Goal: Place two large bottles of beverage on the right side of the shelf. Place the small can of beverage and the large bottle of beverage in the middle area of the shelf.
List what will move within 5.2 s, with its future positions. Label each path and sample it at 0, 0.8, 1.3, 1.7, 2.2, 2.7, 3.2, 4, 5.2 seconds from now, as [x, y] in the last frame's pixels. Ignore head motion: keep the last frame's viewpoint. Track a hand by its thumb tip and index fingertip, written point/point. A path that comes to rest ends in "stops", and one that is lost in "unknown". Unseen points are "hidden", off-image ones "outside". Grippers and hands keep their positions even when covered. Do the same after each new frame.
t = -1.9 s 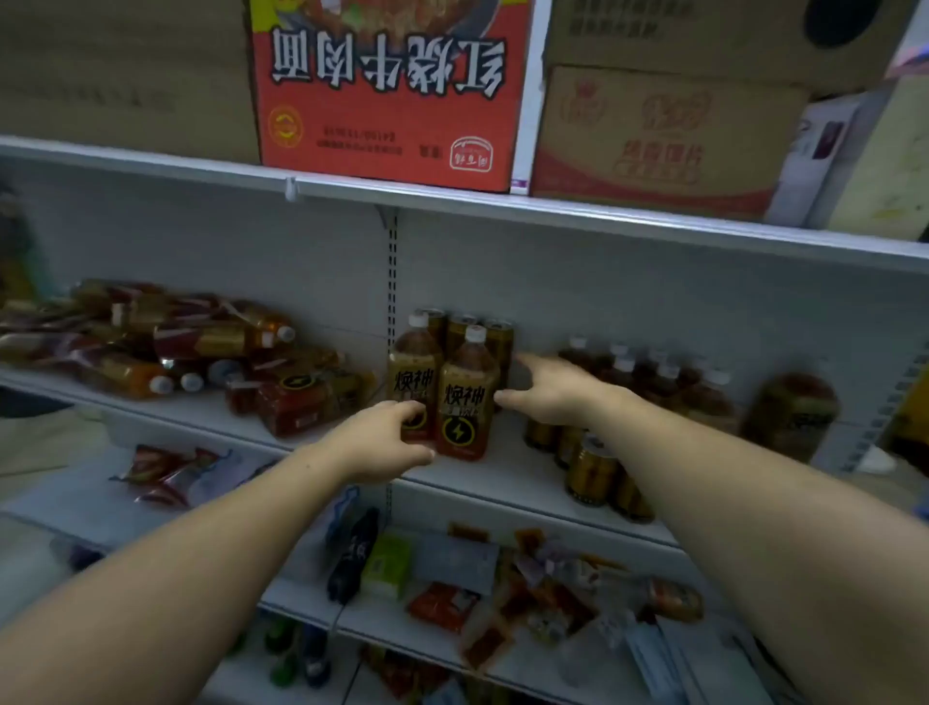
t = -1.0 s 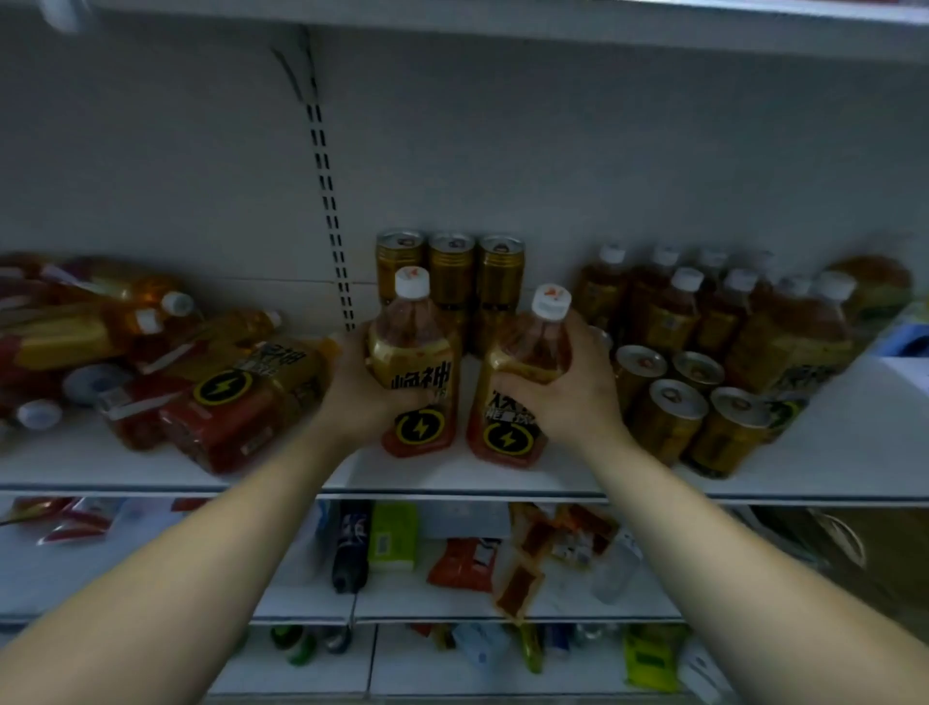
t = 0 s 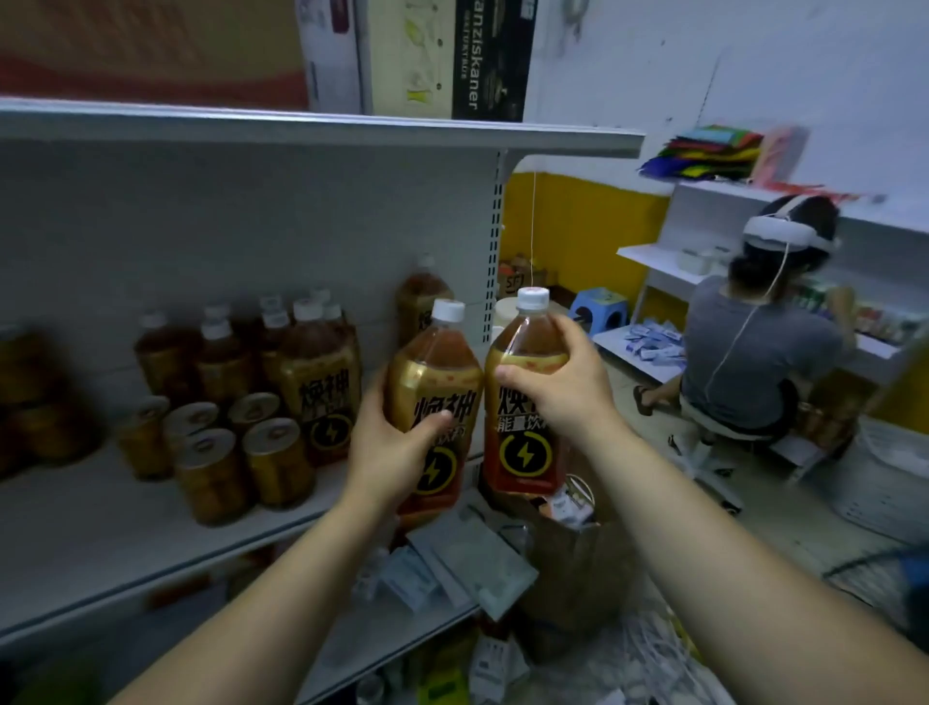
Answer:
large energy drink bottle: [433, 414] [444, 344] [446, 336] [451, 329] stops
large energy drink bottle: [525, 397] [491, 309] [479, 302] [479, 281] stops
large energy drink bottle: [318, 385] [318, 385] [318, 385] [318, 385] [318, 385] [318, 385] [318, 385] [313, 350] outside
small gold can: [212, 477] [212, 477] [212, 477] [212, 477] [212, 477] [212, 477] [221, 473] [115, 494] outside
left hand: [450, 408]/[399, 355] [456, 371]/[430, 334] [455, 360]/[420, 327] [457, 329]/[405, 300] [324, 372]/[300, 331] [47, 531]/outside [244, 448]/[204, 397] [134, 487]/[102, 450] outside
right hand: [491, 370]/[534, 313] [479, 320]/[480, 283] [465, 313]/[470, 265] [466, 269]/[469, 245] [304, 285]/[307, 244] [82, 399]/[113, 374] [265, 336]/[279, 272] [250, 331]/[287, 287] outside

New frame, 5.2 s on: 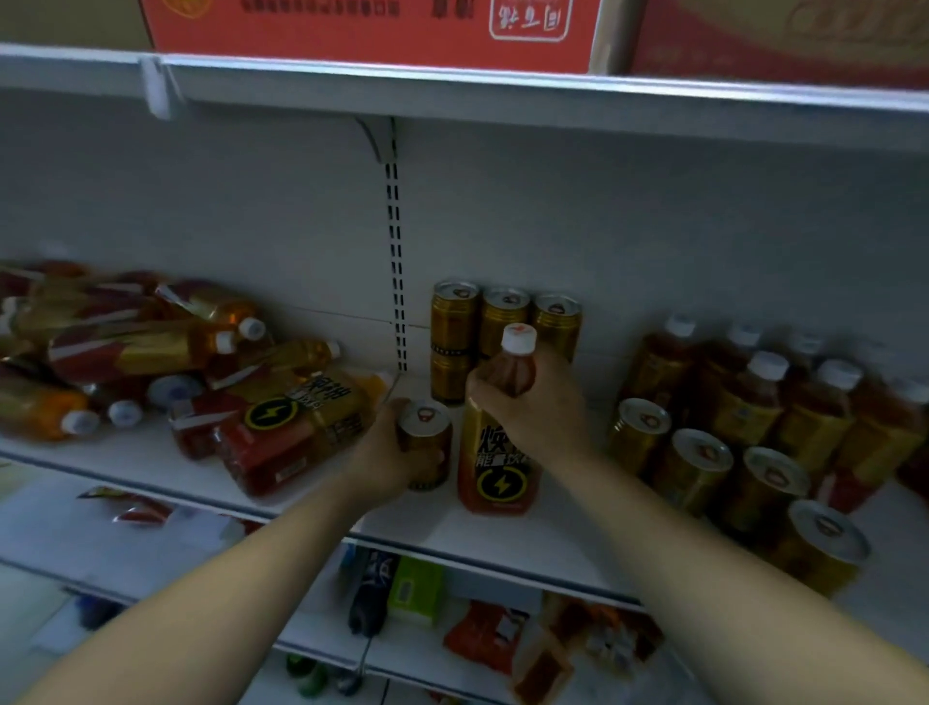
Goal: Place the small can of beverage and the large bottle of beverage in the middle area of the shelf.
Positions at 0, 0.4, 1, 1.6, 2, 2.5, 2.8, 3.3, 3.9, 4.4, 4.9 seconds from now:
large energy drink bottle: [504, 426] [500, 423] [598, 411] outside outside outside outside outside outside hidden hidden
small gold can: [424, 443] [443, 411] [442, 387] stops
small gold can: [816, 549] [816, 549] [816, 549] [816, 549] [816, 549] [816, 549] [816, 549] [816, 549] [682, 546] [506, 420] [505, 393]
small gold can: [690, 470] [690, 470] [690, 470] [690, 470] [690, 470] [690, 470] [690, 470] [690, 452] [571, 500] [443, 440] hidden
small gold can: [636, 435] [636, 435] [636, 435] [636, 435] [636, 435] [636, 435] [636, 435] [636, 435] [636, 435] [636, 435] [611, 437]
left hand: [441, 454]/[414, 400] [443, 435]/[442, 394] [486, 413]/[469, 362] [899, 563]/[825, 466] [855, 548]/[809, 469] [828, 543]/[795, 472] [825, 543]/[799, 475] [856, 485]/[805, 467] [609, 532]/[584, 463] [446, 459]/[445, 405] [524, 431]/[517, 365]
right hand: [466, 383]/[485, 368] [466, 409]/[495, 361] [559, 366]/[599, 326] outside outside outside outside outside [655, 555]/[680, 483] [494, 424]/[509, 381] [582, 423]/[603, 376]

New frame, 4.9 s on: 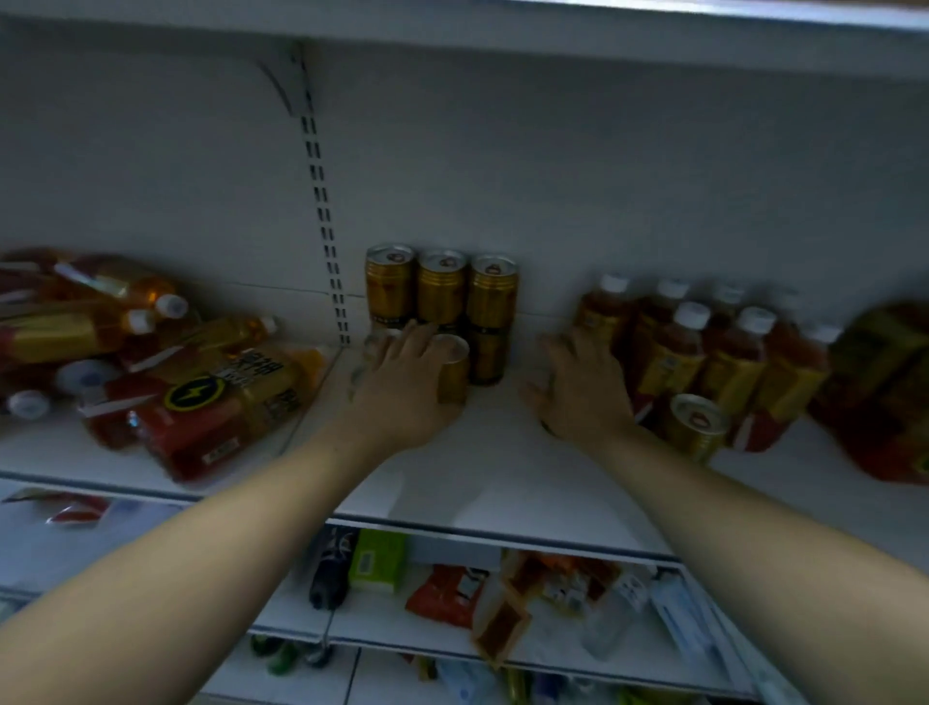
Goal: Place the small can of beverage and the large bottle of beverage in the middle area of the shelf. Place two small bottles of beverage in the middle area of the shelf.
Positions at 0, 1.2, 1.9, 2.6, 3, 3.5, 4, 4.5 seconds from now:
large energy drink bottle: [225, 407] [225, 407] [225, 407] [225, 407] [222, 410] [258, 430] [280, 427] [434, 411]
small gold can: hidden hidden [383, 433] [377, 401] stops
small gold can: [691, 427] [513, 404] [483, 386] [497, 376] stops
small gold can: [552, 395] [450, 424] [434, 410] stops
small gold and red bottle: [131, 404] [131, 404] [131, 404] [131, 404] [131, 404] [145, 392] [110, 398] [236, 377]
left hand: [462, 394]/[453, 328] [449, 423]/[459, 369] [433, 423]/[432, 345] [265, 442]/[245, 373] [125, 406]/[120, 363] [143, 431]/[146, 365] [116, 410]/[134, 388] [243, 403]/[243, 367]
right hand: [522, 383]/[542, 336] [504, 416]/[509, 353] [459, 361]/[484, 332] [353, 379]/[382, 335] [189, 382]/[239, 332] [154, 391]/[256, 364] [190, 425]/[281, 344] [341, 424]/[479, 347]

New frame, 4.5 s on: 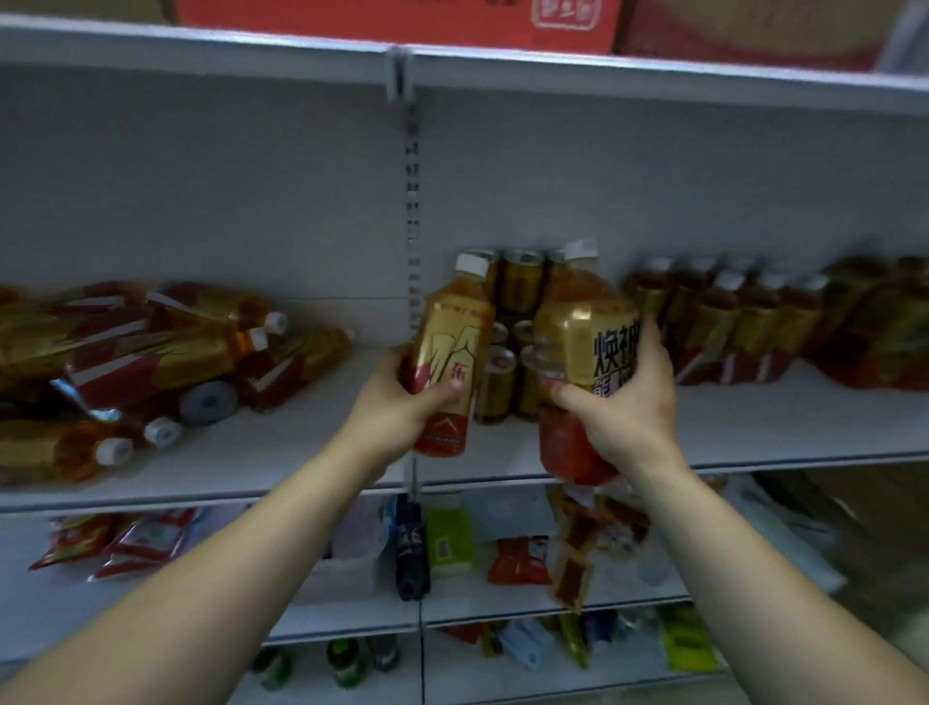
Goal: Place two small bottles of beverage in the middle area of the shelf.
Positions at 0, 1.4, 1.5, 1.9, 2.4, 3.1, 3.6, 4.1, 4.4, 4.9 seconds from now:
large energy drink bottle: [585, 371] [914, 364] outside outside outside hidden hidden hidden hidden hidden
small gold and red bottle: [450, 359] [826, 361] [821, 362] [812, 355] [837, 339] stops
small gold and red bottle: [160, 363] [160, 363] [160, 363] [160, 363] [160, 363] [160, 363] [160, 363] [186, 357] [203, 357] [210, 301]
small gold and red bottle: [218, 308] [218, 308] [218, 308] [218, 308] [218, 308] [218, 308] [218, 308] [215, 303] [216, 287] [293, 282]
left hand: [461, 379]/[439, 353] [831, 387]/[812, 342] [831, 387]/[794, 339] [827, 379]/[779, 337] [852, 377]/[798, 332] [584, 491]/[527, 420] [258, 487]/[203, 422] [183, 378]/[153, 313] [173, 382]/[159, 312] [199, 339]/[177, 308]
right hand: [550, 382]/[634, 311] [884, 392]/outside [905, 397]/outside [926, 379]/outside outside [620, 384]/[594, 336] [324, 380]/[330, 352] [235, 312]/[268, 296] [250, 274]/[259, 269] [327, 229]/[336, 200]

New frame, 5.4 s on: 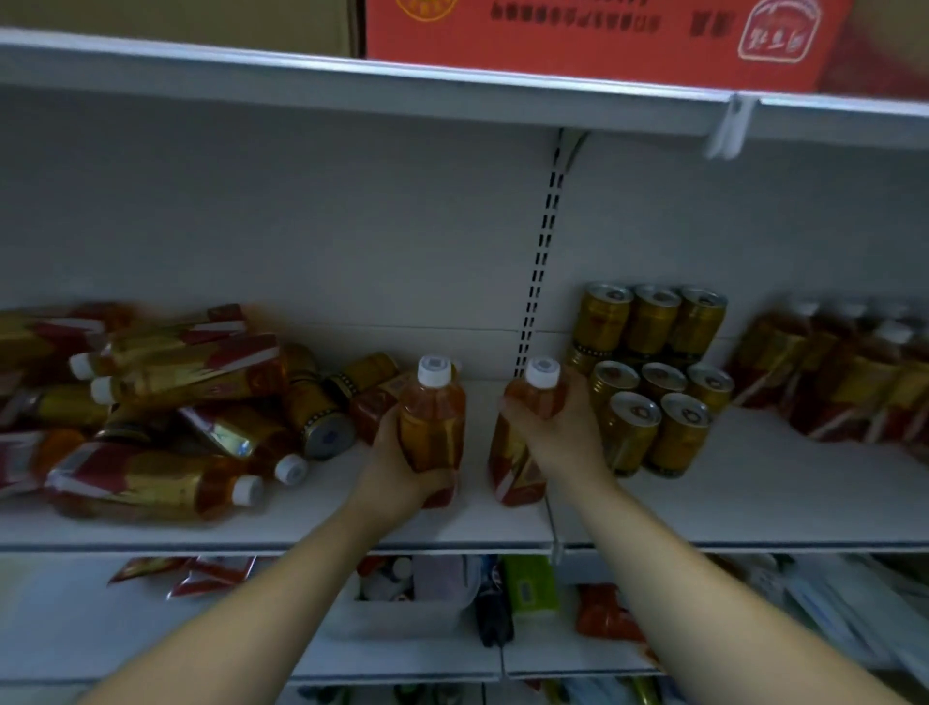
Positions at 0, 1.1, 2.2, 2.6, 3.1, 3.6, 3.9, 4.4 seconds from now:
small gold and red bottle: [431, 432] [871, 465] [881, 409] [891, 410] [881, 412] [891, 417] stops
small gold and red bottle: [525, 433] outside outside outside stops
left hand: [455, 479]/[418, 406] [923, 513]/[856, 440] outside/[855, 396] outside/[851, 403] [926, 464]/[838, 399] [910, 484]/[832, 420] [733, 588]/[656, 490] [398, 580]/[334, 500]
right hand: [497, 405]/[536, 370] outside outside outside outside outside/[917, 353] [725, 435]/[695, 392] [412, 433]/[411, 400]

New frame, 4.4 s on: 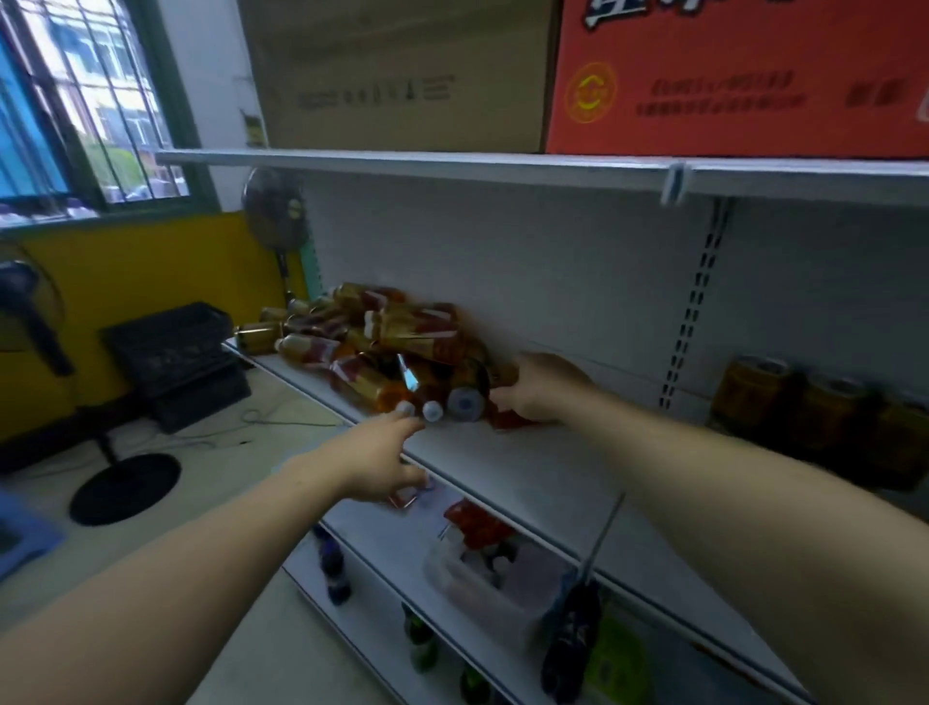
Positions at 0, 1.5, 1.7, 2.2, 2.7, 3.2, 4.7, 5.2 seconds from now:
small gold and red bottle: [370, 387] [378, 385] [385, 361] [536, 430] outside outside outside outside
small gold and red bottle: [418, 339] [471, 329] [481, 344] [690, 465] outside outside outside outside
left hand: [432, 472]/[425, 413] [354, 392]/[385, 362] [366, 376]/[387, 348] [538, 436]/[543, 418] outside outside outside outside
right hand: [487, 394]/[504, 381] [448, 350]/[495, 328] [461, 355]/[494, 343] [648, 446]/[741, 449] outside outside outside outside

